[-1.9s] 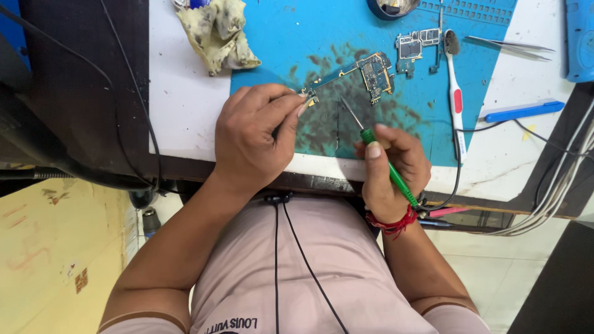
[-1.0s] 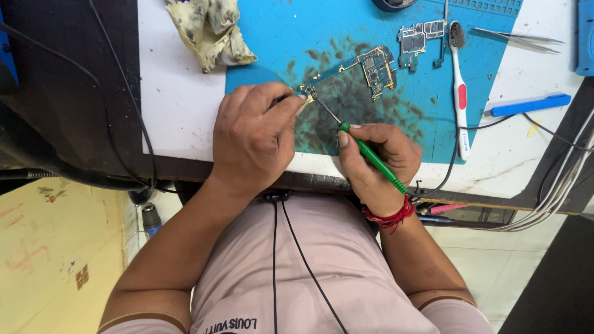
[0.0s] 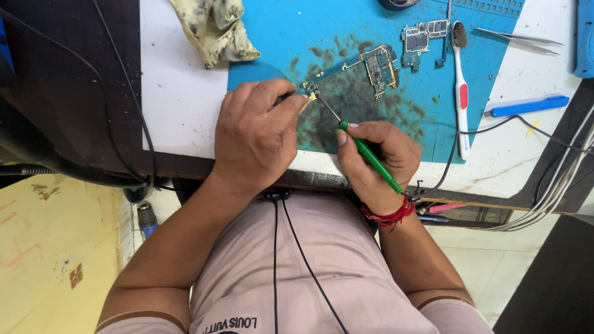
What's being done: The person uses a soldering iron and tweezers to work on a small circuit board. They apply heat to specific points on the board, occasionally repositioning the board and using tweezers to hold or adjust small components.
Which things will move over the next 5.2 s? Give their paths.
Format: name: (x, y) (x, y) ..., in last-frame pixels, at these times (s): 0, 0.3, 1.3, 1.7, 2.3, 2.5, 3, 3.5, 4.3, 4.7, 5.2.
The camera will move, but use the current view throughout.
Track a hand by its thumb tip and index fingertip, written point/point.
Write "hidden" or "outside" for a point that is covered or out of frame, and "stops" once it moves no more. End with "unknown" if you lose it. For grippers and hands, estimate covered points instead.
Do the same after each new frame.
green soldering iron: (361, 147) (362, 146) (362, 146) (363, 145) (361, 145) (360, 145) (363, 144) (363, 145) (375, 145) (380, 128) (377, 125)
right hand: (344, 133)/(354, 130) (344, 133)/(353, 130) (345, 133)/(355, 130) (346, 132)/(356, 130) (344, 131)/(354, 129) (343, 131)/(353, 129) (347, 131)/(358, 127) (346, 131)/(357, 128) (358, 132)/(367, 126) (364, 109)/(365, 86) (357, 103)/(363, 88)

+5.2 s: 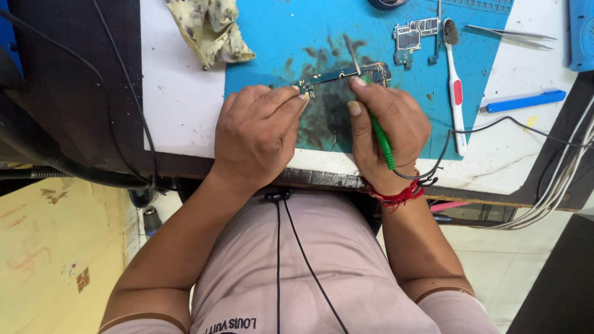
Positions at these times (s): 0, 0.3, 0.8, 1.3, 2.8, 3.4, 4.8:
green soldering iron: (375, 124) (377, 125) (366, 109) (381, 144) (369, 146) (372, 141) (374, 126)
long L-shaped circuit board: (350, 71) (356, 86) (345, 85) (362, 88) (359, 88) (360, 87) (350, 89)
left hand: (300, 111)/(304, 97) (302, 110)/(306, 98) (300, 105)/(310, 93) (307, 112)/(308, 101) (293, 92)/(294, 80) (300, 109)/(300, 92) (304, 113)/(311, 82)
right hand: (356, 102)/(361, 87) (359, 109)/(365, 101) (343, 92)/(354, 69) (359, 124)/(369, 126) (350, 126)/(362, 128) (352, 124)/(363, 127) (353, 110)/(364, 94)

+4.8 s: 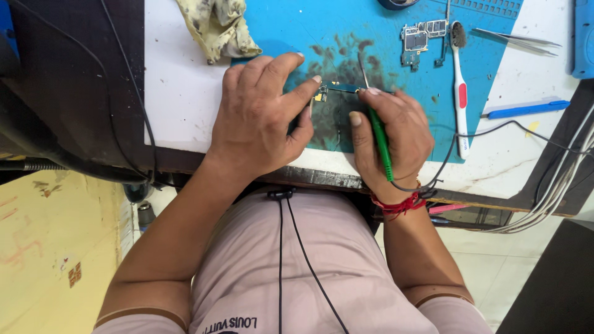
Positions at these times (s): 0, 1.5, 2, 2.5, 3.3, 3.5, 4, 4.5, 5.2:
green soldering iron: (377, 127) hidden hidden hidden (406, 157) (413, 102) (476, 127) (473, 133) (427, 137)
long L-shaped circuit board: (353, 90) (352, 120) (347, 126) (347, 123) (357, 128) (352, 125) stops
flat metal file: hidden hidden hidden hidden (428, 100) (451, 65) (428, 61) stops
left hand: (307, 113)/(314, 82) (305, 106)/(307, 89) (298, 112)/(300, 96) (299, 108)/(298, 91) (305, 112)/(306, 97) stops

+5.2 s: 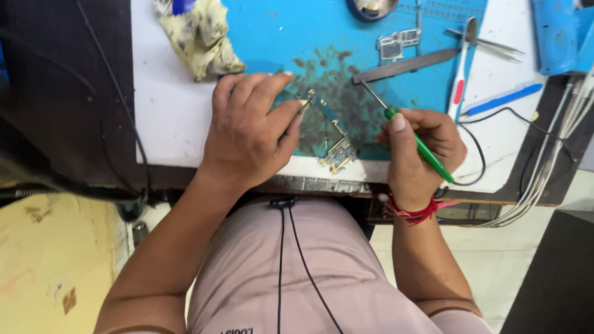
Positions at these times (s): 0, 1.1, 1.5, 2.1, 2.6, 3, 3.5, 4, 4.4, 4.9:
green soldering iron: (411, 136) (355, 150) (356, 150) (355, 149) (356, 150) (356, 150) (355, 151) (356, 151) (357, 154) (434, 129)
right hand: (398, 120)/(402, 119) (339, 137)/(348, 136) (340, 137)/(349, 136) (339, 136)/(348, 135) (339, 137)/(348, 136) (340, 137)/(349, 137) (339, 138)/(348, 137) (340, 138)/(350, 137) (344, 142)/(353, 142) (427, 104)/(431, 108)

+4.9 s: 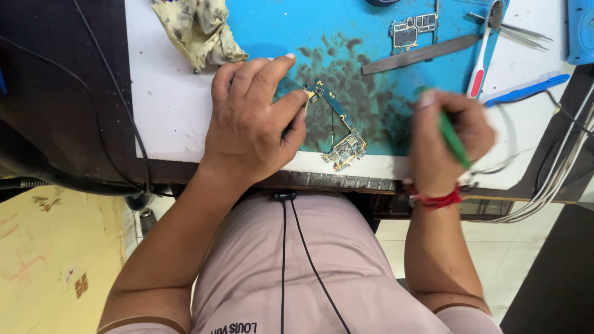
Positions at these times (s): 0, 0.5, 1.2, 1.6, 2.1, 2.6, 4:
green soldering iron: (443, 122) (474, 117) (470, 120) (453, 110) (433, 141) (430, 154) (478, 119)
right hand: (436, 95)/(440, 99) (453, 85)/(451, 94) (465, 74)/(463, 84) (428, 93)/(427, 99) (418, 120)/(421, 127) (414, 116)/(420, 118) (481, 106)/(475, 121)

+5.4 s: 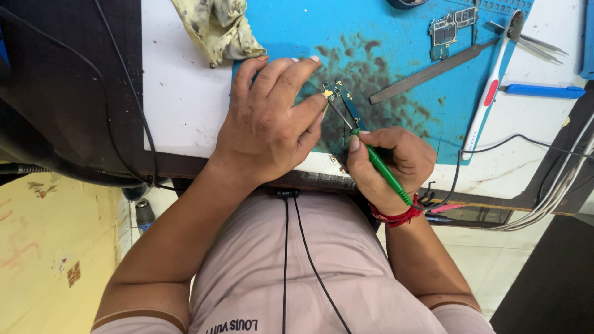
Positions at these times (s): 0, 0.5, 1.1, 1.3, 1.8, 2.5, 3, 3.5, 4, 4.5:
left hand: (320, 117)/(316, 102) (319, 117)/(315, 102) (316, 117)/(316, 101) (319, 117)/(316, 102) (319, 116)/(321, 91) stops

